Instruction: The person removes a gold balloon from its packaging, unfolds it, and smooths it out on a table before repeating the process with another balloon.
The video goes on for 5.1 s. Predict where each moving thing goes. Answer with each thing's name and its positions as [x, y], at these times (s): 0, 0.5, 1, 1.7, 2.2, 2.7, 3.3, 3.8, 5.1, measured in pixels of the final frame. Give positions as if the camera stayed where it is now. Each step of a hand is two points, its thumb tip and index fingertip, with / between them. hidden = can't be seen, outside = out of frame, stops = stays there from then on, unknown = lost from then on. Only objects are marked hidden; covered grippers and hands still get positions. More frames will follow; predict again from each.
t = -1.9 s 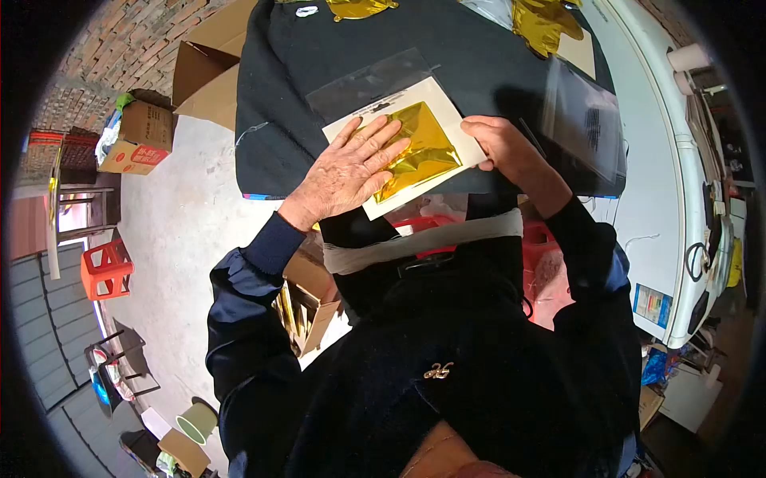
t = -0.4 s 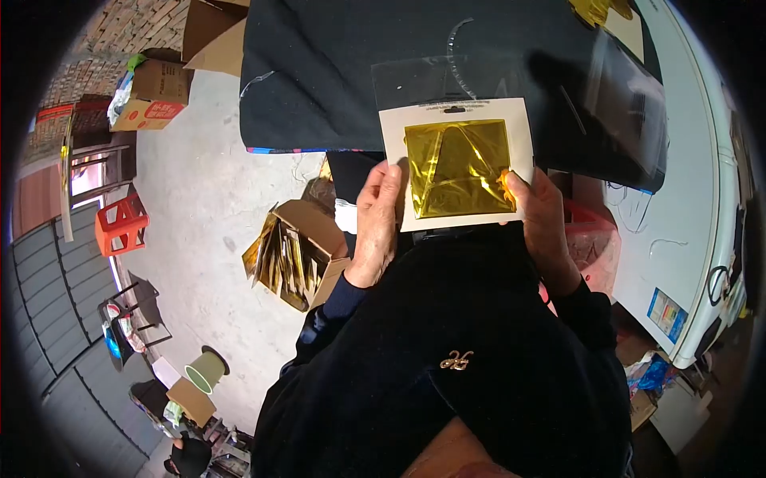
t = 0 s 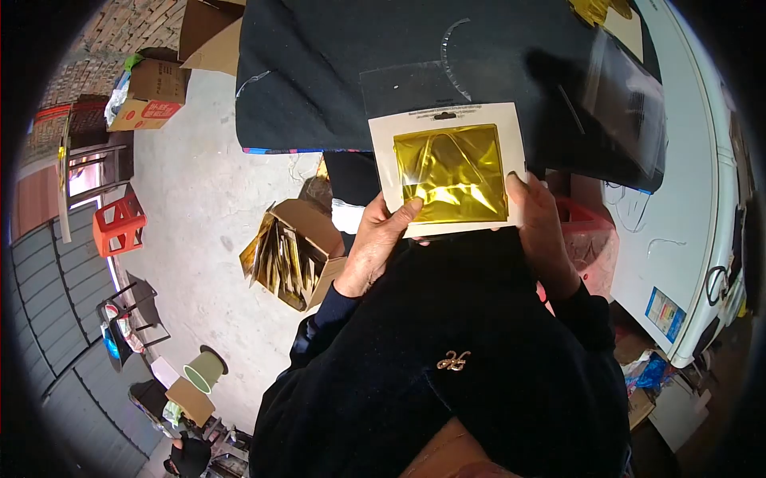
gold foil balloon pack with card and clear sleeve: [448, 166] [449, 164] [450, 169] [448, 169] [449, 166] [446, 157] [442, 147] [443, 126] [439, 111]
left hand: [417, 202]/[420, 186] [391, 186]/[402, 168] [394, 190]/[406, 186] [391, 200]/[399, 197] [389, 195]/[395, 205] [386, 187]/[398, 174] [390, 176]/[397, 185] [384, 164]/[396, 168] [387, 159]/[387, 161]
right hand: [509, 184]/[501, 178] [521, 184]/[508, 192] [522, 182]/[506, 184] [521, 187]/[505, 193] [517, 185]/[508, 195] [515, 180]/[504, 187] [512, 172]/[506, 184] [516, 158]/[506, 168] [507, 162]/[501, 164]

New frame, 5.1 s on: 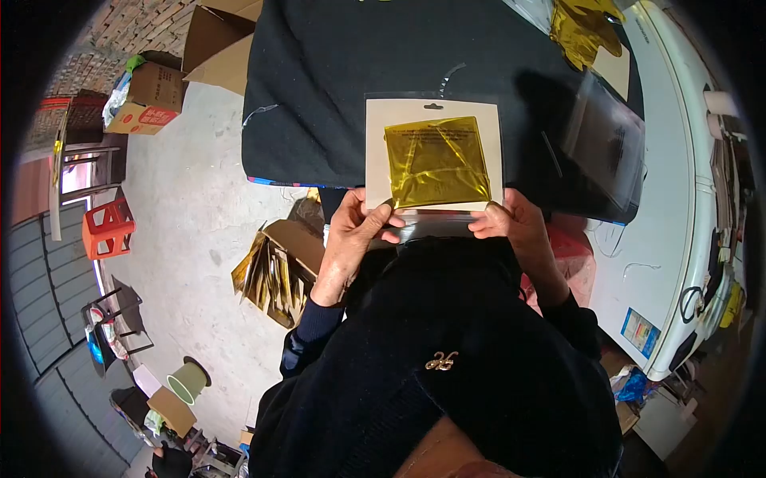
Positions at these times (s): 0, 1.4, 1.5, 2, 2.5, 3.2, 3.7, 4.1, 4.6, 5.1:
gold foil balloon pack with card and clear sleeve: [433, 159] [418, 117] [417, 118] [415, 115] [417, 112] [420, 111] [421, 111] [416, 110] [412, 114] [410, 114]
left hand: [384, 201]/[384, 201] [380, 87]/[388, 65] [384, 88]/[396, 64] [365, 68]/[391, 62] [371, 71]/[396, 66] [413, 108]/[426, 80] [436, 120]/[447, 90] [440, 132]/[449, 94] [460, 125]/[451, 87] [457, 121]/[448, 86]
right hand: [490, 205]/[485, 207] [430, 193]/[413, 165] [427, 191]/[408, 161] [400, 195]/[394, 157] [390, 191]/[390, 151] [389, 190]/[389, 145] [410, 192]/[425, 142] [431, 191]/[450, 136] [435, 187]/[448, 139] [440, 193]/[446, 136]

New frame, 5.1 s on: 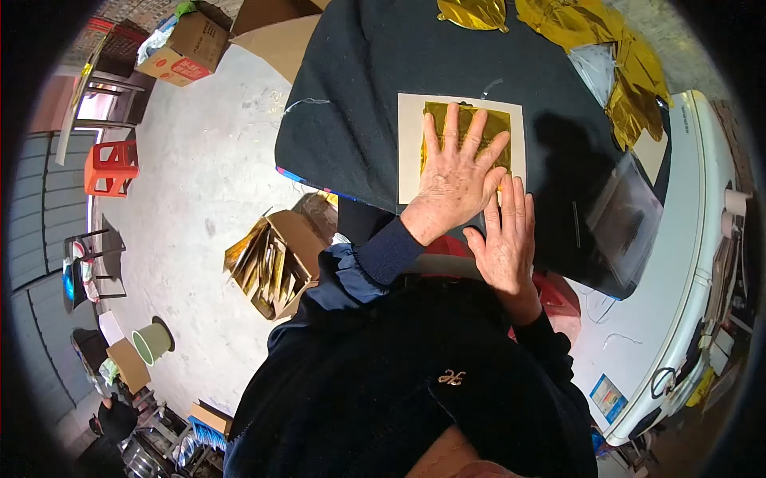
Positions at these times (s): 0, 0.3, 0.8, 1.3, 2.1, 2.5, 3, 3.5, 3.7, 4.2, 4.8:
thin clear plastic straw: [576, 225] [576, 225] [572, 214] [519, 211] [527, 197] [504, 222] [517, 196] [516, 183] [516, 181] [512, 184] hidden
left hand: [505, 173]/[505, 135] [507, 172]/[507, 134] [513, 212]/[510, 138] [495, 201]/[511, 154] [498, 200]/[513, 163] [501, 193]/[511, 165] [503, 196]/[512, 166] [501, 183]/[513, 155] [494, 180]/[511, 157] [501, 185]/[516, 162] [509, 200]/[519, 164]
right hand: [466, 235]/[490, 184] [512, 228]/[532, 197] [571, 226]/[576, 229] [519, 227]/[530, 234] [522, 214]/[532, 219] [504, 241]/[512, 245] [511, 211]/[518, 220] [513, 216]/[519, 202] [513, 214]/[518, 200] [511, 204]/[519, 191] [520, 226]/[524, 208]

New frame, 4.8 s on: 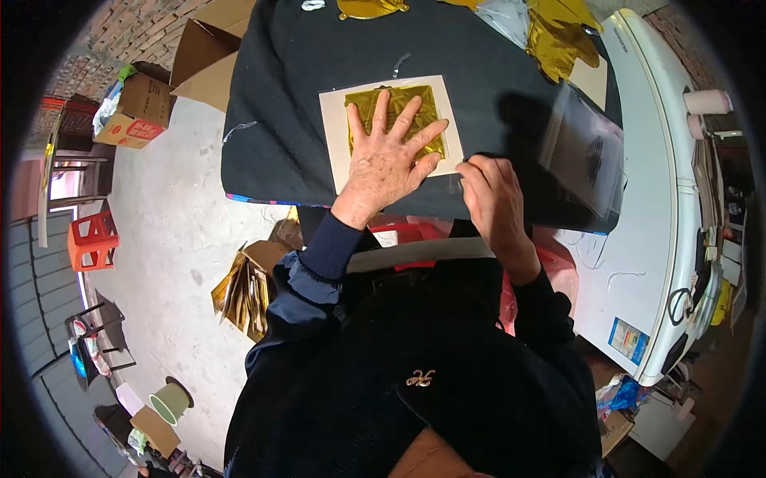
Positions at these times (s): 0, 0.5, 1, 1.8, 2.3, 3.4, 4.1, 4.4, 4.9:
left hand: [445, 161]/[446, 125] [453, 177]/[445, 123] [450, 174]/[447, 122] [445, 156]/[427, 100] [319, 119]/[326, 102] [340, 114]/[339, 90] stops
right hand: [466, 184]/[462, 165] [463, 195]/[455, 181] [462, 195]/[458, 188] [458, 178]/[448, 161] [431, 182]/[415, 162] [426, 184]/[414, 156] [414, 195]/[397, 175] [411, 198]/[402, 178] [406, 198]/[396, 174]

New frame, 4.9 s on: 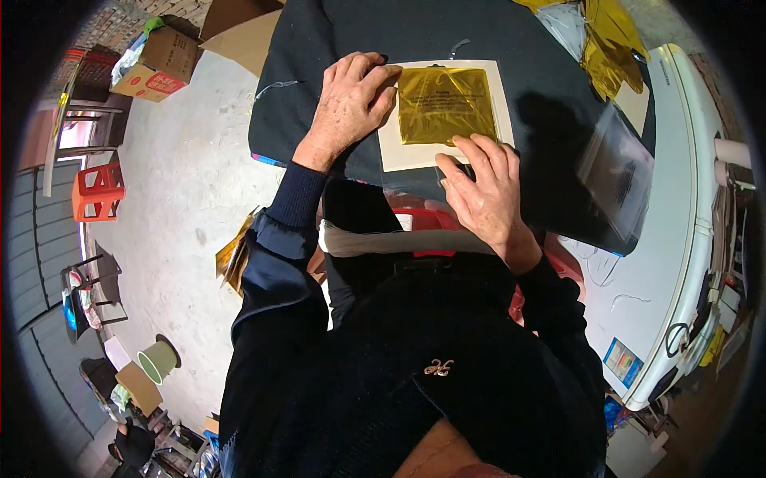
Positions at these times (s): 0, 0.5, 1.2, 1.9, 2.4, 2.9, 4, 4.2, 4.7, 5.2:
left hand: [390, 88]/[397, 68] [390, 88]/[397, 68] [390, 88]/[399, 67] [446, 102]/[459, 70] unknown
right hand: [446, 186]/[443, 160] [449, 165]/[437, 139] [449, 148]/[444, 137] [447, 155]/[445, 139] [467, 171]/[460, 150] [470, 177]/[467, 154] [457, 181]/[467, 146] [462, 188]/[472, 150] [468, 197]/[484, 152] [459, 191]/[479, 144]

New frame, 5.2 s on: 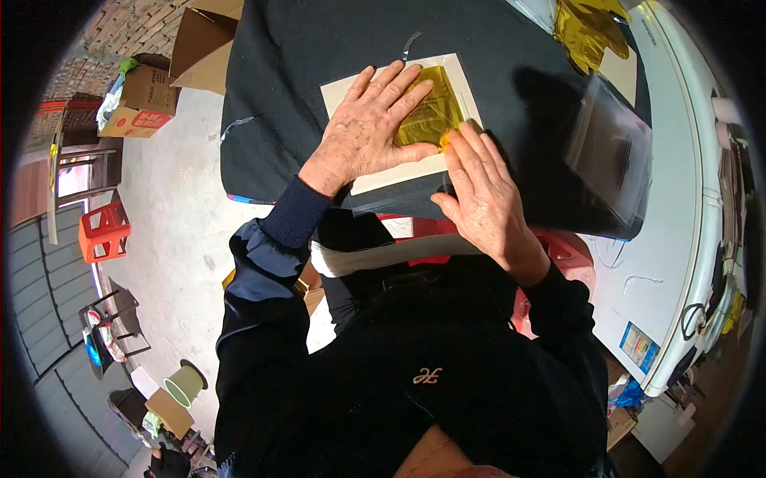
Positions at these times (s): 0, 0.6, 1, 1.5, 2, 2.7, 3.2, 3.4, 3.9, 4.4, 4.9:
gold foil balloon pack with card and clear sleeve: [402, 124] [408, 125] [412, 123] [419, 118] [418, 117] [416, 114] [416, 113] [416, 113] [417, 119] [421, 135] [422, 132]
thin clear plastic straw: [462, 104] [467, 104] [469, 103] [472, 110] [471, 108] [467, 105] [467, 104] [467, 103] [470, 111] [477, 130] [475, 126]
left hand: [436, 157]/[431, 84] [443, 120]/[444, 73] [445, 124]/[442, 79] [447, 128]/[441, 79] [454, 138]/[444, 81] [455, 136]/[445, 84] [450, 128]/[445, 85] [446, 125]/[445, 84] [451, 136]/[449, 91] unknown
right hand: [435, 202]/[448, 149] [431, 190]/[446, 160] [438, 194]/[452, 158] [457, 204]/[473, 169] [455, 198]/[480, 149] [455, 175]/[475, 133] [457, 173]/[477, 135] [456, 175]/[475, 135] [462, 188]/[477, 146] [457, 216]/[488, 166] [469, 194]/[478, 159]

